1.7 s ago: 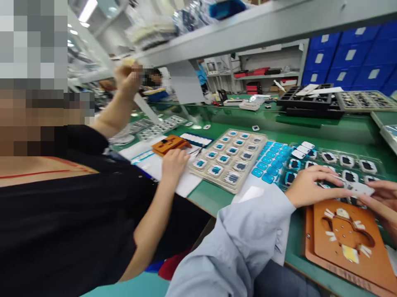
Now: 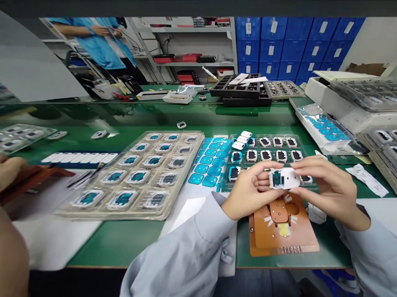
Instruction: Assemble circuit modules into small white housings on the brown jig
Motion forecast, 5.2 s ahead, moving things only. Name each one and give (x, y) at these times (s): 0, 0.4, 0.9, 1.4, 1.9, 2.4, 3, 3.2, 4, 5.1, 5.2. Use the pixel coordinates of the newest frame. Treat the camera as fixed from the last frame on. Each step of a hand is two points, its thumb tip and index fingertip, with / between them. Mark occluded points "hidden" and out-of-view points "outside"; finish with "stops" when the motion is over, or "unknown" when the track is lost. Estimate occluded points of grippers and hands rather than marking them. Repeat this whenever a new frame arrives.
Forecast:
white housing with teal circuit module: (279, 179) (280, 182) (283, 182) (281, 185) (282, 187) stops
white and black adhesive film piece: (290, 178) (284, 182) (315, 162) (293, 184) (285, 187) stops
left hand: (286, 195)/(283, 169) (286, 198)/(284, 173) (293, 204)/(283, 174) (291, 208)/(283, 179) (293, 213)/(285, 181) (294, 214)/(286, 181) (295, 213)/(287, 181) (295, 212)/(287, 181) stops
right hand: (292, 186)/(294, 173) (289, 188)/(284, 182) (311, 173)/(322, 157) (296, 191)/(293, 184) (293, 193)/(287, 188) (294, 194)/(287, 189) stops

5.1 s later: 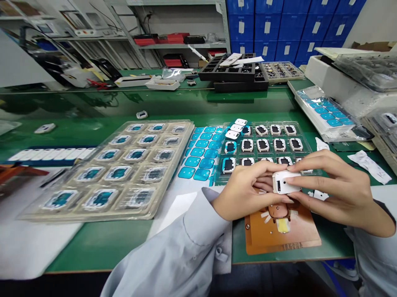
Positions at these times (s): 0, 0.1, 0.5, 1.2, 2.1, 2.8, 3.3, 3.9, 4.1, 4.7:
left hand: (294, 207)/(289, 173) (293, 207)/(288, 173) (291, 201)/(290, 167) (280, 194)/(291, 166) (282, 196)/(292, 167) (283, 194)/(289, 163) (282, 194)/(288, 162) (282, 190)/(293, 167) (282, 190)/(295, 169) (284, 190)/(303, 172)
right hand: (295, 188)/(288, 184) (294, 187)/(288, 185) (296, 184)/(288, 182) (295, 185)/(288, 182) (295, 187)/(288, 186) (296, 184)/(290, 186) (295, 184)/(289, 185) (302, 175)/(298, 171) (302, 176)/(297, 175) (289, 180)/(295, 178)

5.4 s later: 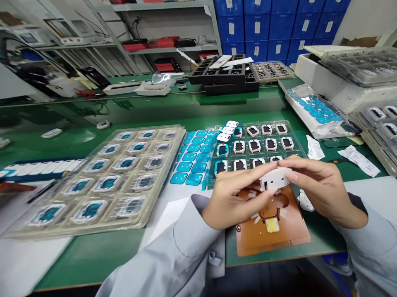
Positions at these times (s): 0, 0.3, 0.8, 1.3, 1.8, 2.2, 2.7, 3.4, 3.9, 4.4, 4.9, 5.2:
white housing with teal circuit module: (275, 180) (274, 181) (276, 182) (276, 181) (274, 180) (274, 180) (275, 178) (278, 203) (276, 211) stops
white and black adhesive film piece: (276, 179) (276, 180) (279, 180) (278, 180) (275, 179) (275, 178) (276, 176) (283, 204) (282, 211) (286, 215) stops
left hand: (271, 191)/(283, 165) (270, 190)/(284, 169) (271, 189)/(290, 171) (276, 191)/(286, 166) (274, 194)/(279, 170) (275, 195)/(277, 165) (275, 192)/(279, 172) (278, 220)/(293, 189) (279, 231)/(294, 223) (279, 232)/(297, 223) (281, 234)/(297, 220) (280, 233)/(297, 203)
right hand: (285, 174)/(282, 163) (285, 174)/(280, 166) (277, 180)/(280, 172) (278, 177)/(278, 172) (281, 188)/(277, 166) (289, 188)/(277, 163) (284, 184)/(279, 163) (293, 206)/(281, 206) (286, 211)/(278, 218) (289, 209)/(280, 214) (292, 205)/(282, 221) (302, 215)/(285, 221)

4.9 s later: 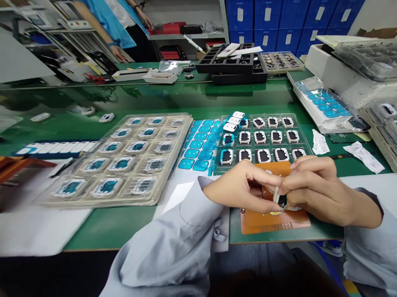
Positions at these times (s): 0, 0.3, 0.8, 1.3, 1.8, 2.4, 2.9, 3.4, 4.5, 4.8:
white housing with teal circuit module: (280, 197) (280, 197) (291, 196) (297, 191) (292, 179) (292, 168) (287, 164) (284, 168) hidden hidden
white and black adhesive film piece: (287, 200) (288, 200) (297, 199) (315, 192) (313, 190) hidden hidden hidden hidden hidden
left hand: (282, 215)/(299, 204) (281, 215)/(299, 190) (281, 210)/(297, 187) (280, 205)/(292, 184) (275, 182)/(281, 162) (278, 184)/(287, 153) (278, 180)/(285, 150) (281, 181)/(289, 164) (289, 198)/(306, 177) (290, 200)/(302, 176)
right hand: (294, 190)/(285, 204) (304, 198)/(287, 205) (311, 194)/(318, 210) (332, 189)/(345, 191) (310, 188)/(314, 182) (307, 184)/(305, 180) (296, 179)/(294, 162) (292, 183)/(291, 168) (293, 188)/(299, 184) (291, 191)/(298, 184)

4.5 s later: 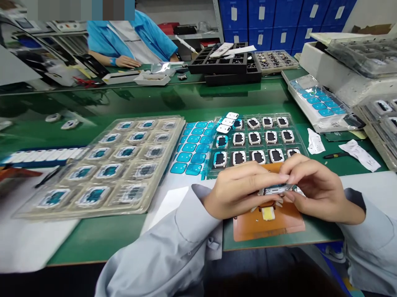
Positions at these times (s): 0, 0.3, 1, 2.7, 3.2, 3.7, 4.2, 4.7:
white housing with teal circuit module: (277, 190) (275, 190) (270, 186) (156, 111) stops
blue strip of white adhesive pieces: (228, 122) (228, 122) (228, 122) (228, 122) (234, 123) (241, 125) (246, 134) (254, 122)
left hand: (282, 203)/(297, 182) (283, 206)/(293, 181) (284, 201)/(279, 167) (234, 139)/(218, 133) (231, 130)/(229, 129) (238, 136)/(244, 136) (241, 142)/(251, 136) (241, 142)/(247, 135)
right hand: (286, 192)/(290, 189) (284, 195)/(289, 190) (288, 197)/(282, 166) unknown

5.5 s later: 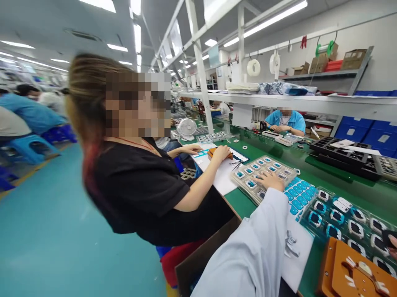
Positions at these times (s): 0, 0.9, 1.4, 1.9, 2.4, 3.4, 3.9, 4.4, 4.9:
white housing with teal circuit module: hidden hidden (371, 228) (371, 242) (377, 255) (374, 261) (369, 242) (368, 247) (369, 249)
white and black adhesive film piece: hidden outside (389, 258) (387, 271) outside (386, 247) (386, 250) (373, 251) (373, 251)
left hand: (282, 178)/(271, 171) (277, 176)/(278, 170) (359, 234)/(373, 226) (374, 264)/(379, 233) (372, 273)/(387, 257) (369, 282)/(386, 263) (374, 267)/(376, 238) (374, 276)/(381, 244) (373, 277)/(381, 245)

